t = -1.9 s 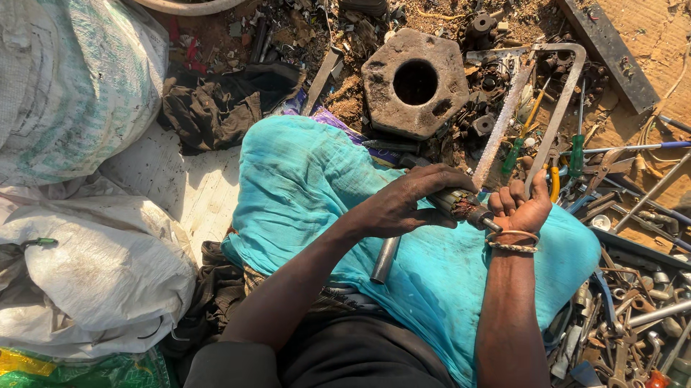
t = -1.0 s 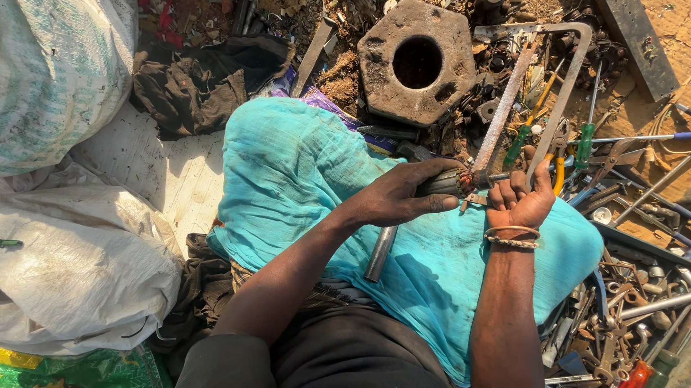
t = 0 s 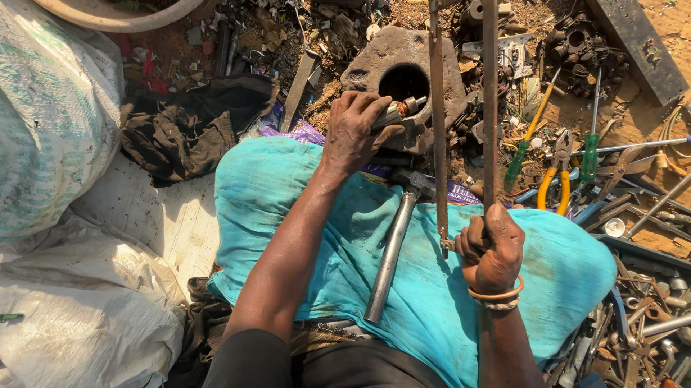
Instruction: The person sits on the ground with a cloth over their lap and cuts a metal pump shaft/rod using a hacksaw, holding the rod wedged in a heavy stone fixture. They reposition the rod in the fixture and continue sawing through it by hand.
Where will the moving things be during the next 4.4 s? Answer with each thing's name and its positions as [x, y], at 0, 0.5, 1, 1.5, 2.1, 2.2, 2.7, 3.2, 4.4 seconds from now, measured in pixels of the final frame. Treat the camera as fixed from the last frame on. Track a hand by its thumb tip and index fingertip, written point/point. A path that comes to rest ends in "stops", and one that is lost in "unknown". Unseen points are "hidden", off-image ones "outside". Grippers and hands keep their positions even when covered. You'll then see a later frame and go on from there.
rusty hacksaw: [490, 108] [447, 126] [447, 107] [442, 108] [452, 106] [450, 104] [380, 106] [384, 70] [370, 64]
metal rotor shaft with copper windings: [392, 112] [387, 122] [386, 100] [398, 103] [354, 84] [346, 86] [327, 81] [343, 87] [336, 82]
left hand: [395, 133]/[386, 100] [378, 139]/[368, 111] [375, 115]/[370, 102] [391, 104]/[380, 101] [334, 71]/[337, 71] [327, 69]/[326, 69] [322, 69]/[324, 66] [341, 73]/[341, 65] [334, 67]/[333, 64]
right hand: [502, 209]/[476, 189] [473, 212]/[453, 196] [480, 218]/[460, 199] [475, 210]/[456, 197] [487, 229]/[465, 212] [484, 229]/[464, 211] [433, 223]/[413, 209] [435, 168]/[414, 154] [413, 171]/[399, 158]

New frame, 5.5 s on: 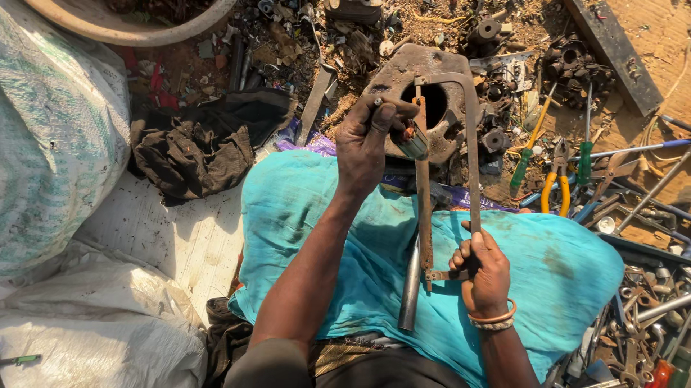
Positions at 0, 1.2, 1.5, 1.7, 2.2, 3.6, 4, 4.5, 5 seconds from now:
rusty hacksaw: [473, 167] [485, 186] [485, 186] [485, 186] [485, 186] [471, 170] [478, 148] [520, 178] [488, 156]
metal rotor shaft with copper windings: [407, 134] [555, 331] [554, 335] [552, 335] [546, 334] [388, 159] [396, 148] [409, 174] [413, 185]
left hand: [390, 113]/[403, 111] [566, 349]/[584, 314] [565, 353]/[583, 318] [563, 355]/[580, 321] [544, 342]/[577, 316] [379, 143]/[389, 138] [382, 128]/[401, 131] [429, 193]/[416, 169] [423, 210]/[421, 177]
right hand: [483, 236]/[468, 224] [557, 358]/[549, 321] [552, 361]/[549, 323] [550, 362]/[550, 325] [545, 357]/[545, 321] [449, 218]/[492, 195] [479, 192]/[476, 181] [560, 307]/[538, 282] [537, 268]/[517, 248]

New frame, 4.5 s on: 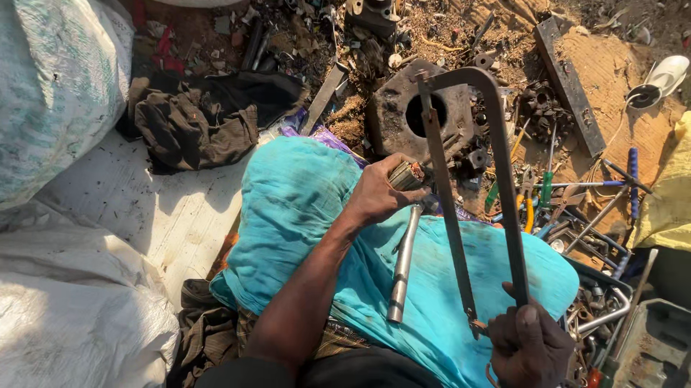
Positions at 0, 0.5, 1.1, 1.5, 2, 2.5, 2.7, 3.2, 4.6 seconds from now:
rusty hacksaw: [505, 189] [484, 164] [480, 145] [459, 152] [487, 171] [453, 137] [464, 161] [474, 137] [464, 144]
metal rotor shaft with copper windings: [406, 176] [408, 187] [416, 204] [418, 208] [407, 187] [417, 209] [407, 192] [407, 200] [389, 180]
left hand: [424, 195]/[413, 172] [416, 211]/[416, 181] [420, 226]/[426, 198] [418, 230]/[431, 201] [415, 210]/[416, 181] [416, 227]/[427, 192] [414, 217]/[415, 181] [413, 222]/[417, 193] [412, 191]/[395, 176]
right hand: [531, 305]/[509, 285] [518, 265]/[498, 250] [517, 260]/[499, 243] [501, 263]/[493, 245] [520, 282]/[506, 263] [495, 243]/[483, 231] [504, 267]/[496, 248] [506, 231]/[487, 228] [481, 253]/[463, 235]

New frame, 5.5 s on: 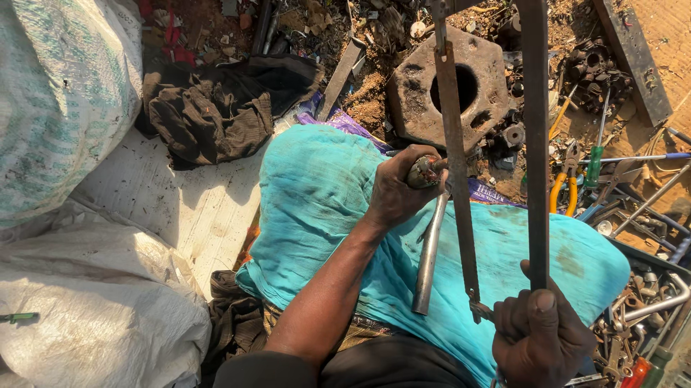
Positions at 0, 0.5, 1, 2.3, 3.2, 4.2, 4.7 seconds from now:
rusty hacksaw: [537, 145] [636, 269] [542, 191] [574, 287] outside outside outside
metal rotor shaft with copper windings: [424, 171] [423, 176] [426, 176] [480, 242] [569, 372] [552, 343] [551, 340]
left hand: [447, 180]/[436, 157] [455, 194]/[442, 168] [446, 196]/[436, 163] [514, 271]/[506, 247] outside [570, 373]/[565, 356] [564, 371]/[562, 354]
right hand: [546, 289]/[525, 264] [598, 347]/[569, 311] [546, 318]/[514, 290] outside/[544, 370] outside outside outside

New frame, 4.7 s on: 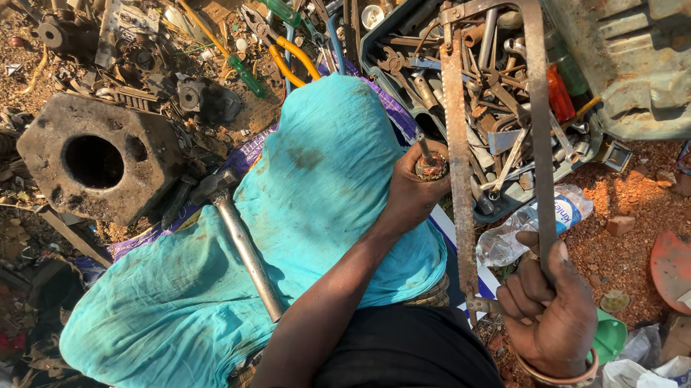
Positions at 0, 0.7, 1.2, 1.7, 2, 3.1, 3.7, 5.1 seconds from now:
rusty hacksaw: [542, 140] [569, 142] [570, 136] [566, 133] [593, 142] [296, 118] [124, 137] [155, 140]
metal rotor shaft with copper windings: [431, 166] [432, 180] [440, 177] [449, 171] [428, 154] [111, 150] [128, 139] [129, 138]
left hand: [465, 177]/[451, 163] [466, 200]/[456, 182] [465, 197]/[461, 177] [470, 188]/[468, 166] [455, 162]/[447, 146] [130, 156]/[93, 146] [76, 133]/[54, 128] [90, 134]/[55, 126]
right hand: [569, 252]/[524, 240] [594, 274]/[544, 256] [594, 266]/[547, 250] [589, 254]/[543, 241] [605, 237]/[554, 229] [373, 193]/[363, 190] [200, 180]/[201, 180] [235, 202]/[239, 193]

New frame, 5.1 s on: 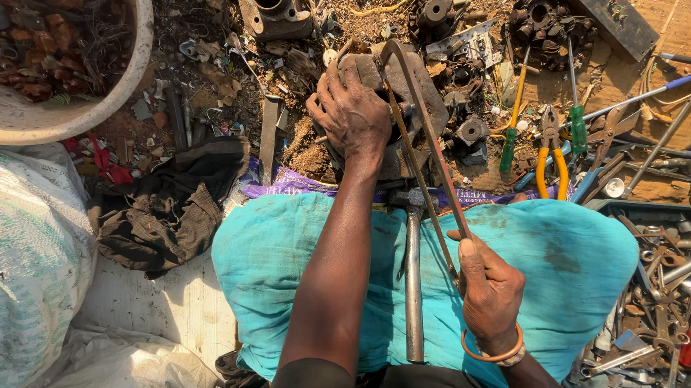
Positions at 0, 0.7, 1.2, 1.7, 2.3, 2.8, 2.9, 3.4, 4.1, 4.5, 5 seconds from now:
rusty hacksaw: [432, 145] [411, 95] [411, 73] [391, 65] [416, 107] [420, 127] [419, 128] [402, 82] [385, 53] [421, 106] [414, 78]
metal rotor shaft with copper windings: [383, 113] [390, 112] [389, 114] [382, 107] [387, 112] [387, 105] [387, 103] [385, 106] [385, 101] [387, 102] [392, 101]
left hand: [361, 85]/[347, 59] [357, 89]/[355, 79] [357, 89]/[358, 89] [348, 80]/[349, 76] [350, 88]/[357, 74] [347, 87]/[356, 72] [348, 83]/[356, 69] [367, 87]/[360, 89] [371, 90]/[353, 74] [366, 91]/[362, 85] [364, 89]/[362, 81]
right hand: [465, 246]/[454, 235] [429, 179]/[420, 168] [433, 170]/[420, 173] [418, 166]/[412, 154] [433, 199]/[421, 187] [432, 203]/[422, 191] [433, 215]/[425, 201] [438, 177]/[421, 174] [431, 142]/[426, 153] [453, 174]/[437, 171] [450, 160]/[441, 170]

